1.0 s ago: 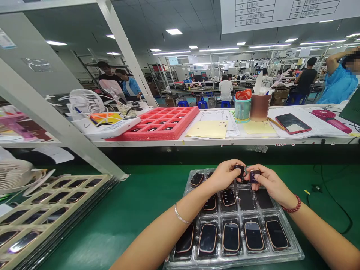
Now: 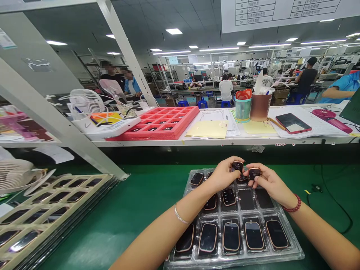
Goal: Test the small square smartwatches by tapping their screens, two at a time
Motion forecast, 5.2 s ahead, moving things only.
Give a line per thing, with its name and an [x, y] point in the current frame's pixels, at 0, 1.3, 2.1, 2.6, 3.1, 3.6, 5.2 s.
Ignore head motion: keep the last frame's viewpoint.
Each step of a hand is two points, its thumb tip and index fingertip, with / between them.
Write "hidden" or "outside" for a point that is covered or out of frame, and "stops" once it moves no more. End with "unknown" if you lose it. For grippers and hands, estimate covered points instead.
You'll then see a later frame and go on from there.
square rose-gold smartwatch: [237, 168] [238, 166] [238, 167] [238, 166] [242, 198] [242, 198] [240, 175]
left hand: [239, 174]/[245, 163] [239, 174]/[245, 163] [240, 173]/[245, 164] [238, 171]/[245, 161] [246, 175]/[249, 164] [242, 181]/[245, 180] [246, 170]/[245, 159]

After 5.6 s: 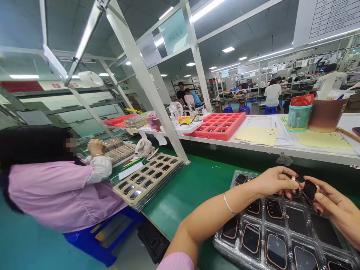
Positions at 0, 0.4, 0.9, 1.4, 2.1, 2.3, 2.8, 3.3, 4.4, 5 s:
square rose-gold smartwatch: [296, 189] [295, 189] [295, 184] [287, 178] stops
square rose-gold smartwatch: [310, 190] [309, 190] [308, 188] [310, 191] [328, 226] [302, 181] stops
square rose-gold smartwatch: [230, 227] [230, 227] [230, 227] [230, 227] [230, 227] [230, 227] [229, 228] [236, 230] [254, 232] [259, 233]
square rose-gold smartwatch: [250, 239] [250, 239] [250, 239] [250, 239] [250, 239] [250, 239] [255, 257] [255, 241] [280, 242] [282, 239]
left hand: [303, 187]/[299, 178] [303, 188]/[298, 179] [300, 183]/[298, 177] [290, 185]/[296, 174] [286, 212]/[289, 209] [242, 225]/[246, 223] [230, 233]/[232, 227] [243, 241]/[242, 233] [259, 229]/[265, 228] [260, 229]/[269, 230]
right hand: [314, 192]/[305, 179] [313, 191]/[305, 179] [313, 189]/[304, 176] [310, 194]/[302, 179] [331, 230]/[319, 212] [287, 240]/[279, 231] [258, 261]/[252, 260] [257, 242]/[251, 243] [275, 233]/[270, 232] [285, 241]/[275, 225]

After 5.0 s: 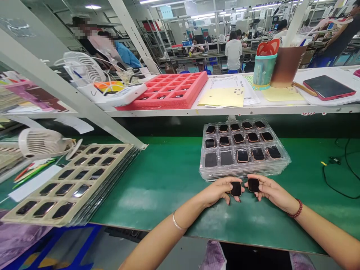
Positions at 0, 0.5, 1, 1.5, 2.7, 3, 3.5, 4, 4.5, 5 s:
square rose-gold smartwatch: [236, 188] [242, 188] [245, 185] [244, 186] stops
square rose-gold smartwatch: [253, 184] [255, 184] [259, 182] [261, 185] stops
left hand: [237, 186]/[243, 182] [241, 188]/[247, 181] [248, 190]/[251, 180] [250, 187]/[250, 182] [249, 188]/[250, 184] [250, 188]/[250, 185] [248, 192]/[247, 182] [247, 192]/[248, 183] [247, 187]/[249, 181] [247, 189]/[250, 182]
right hand: [256, 186]/[248, 177] [259, 189]/[250, 179] [261, 185]/[253, 175] [260, 183]/[254, 181] stops

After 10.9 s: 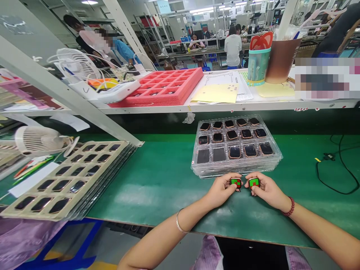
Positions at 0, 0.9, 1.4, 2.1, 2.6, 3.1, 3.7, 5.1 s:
left hand: [239, 186]/[242, 177] [238, 189]/[241, 181] [236, 188]/[240, 177] [236, 188]/[241, 175] [237, 188]/[240, 175] [238, 189]/[240, 174] [241, 194]/[241, 173] [240, 190]/[242, 178]
right hand: [250, 188]/[246, 179] [252, 184]/[246, 181] [252, 189]/[247, 178] [253, 186]/[247, 179] [252, 188]/[244, 176] [251, 188]/[245, 175] [252, 190]/[247, 170] [251, 189]/[248, 180]

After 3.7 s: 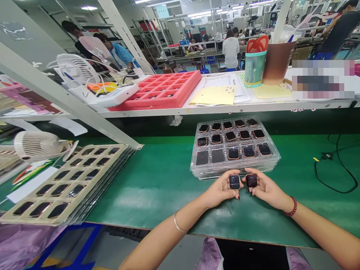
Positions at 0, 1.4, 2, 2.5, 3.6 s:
right hand: [251, 191]/[245, 171] [250, 190]/[247, 181] stops

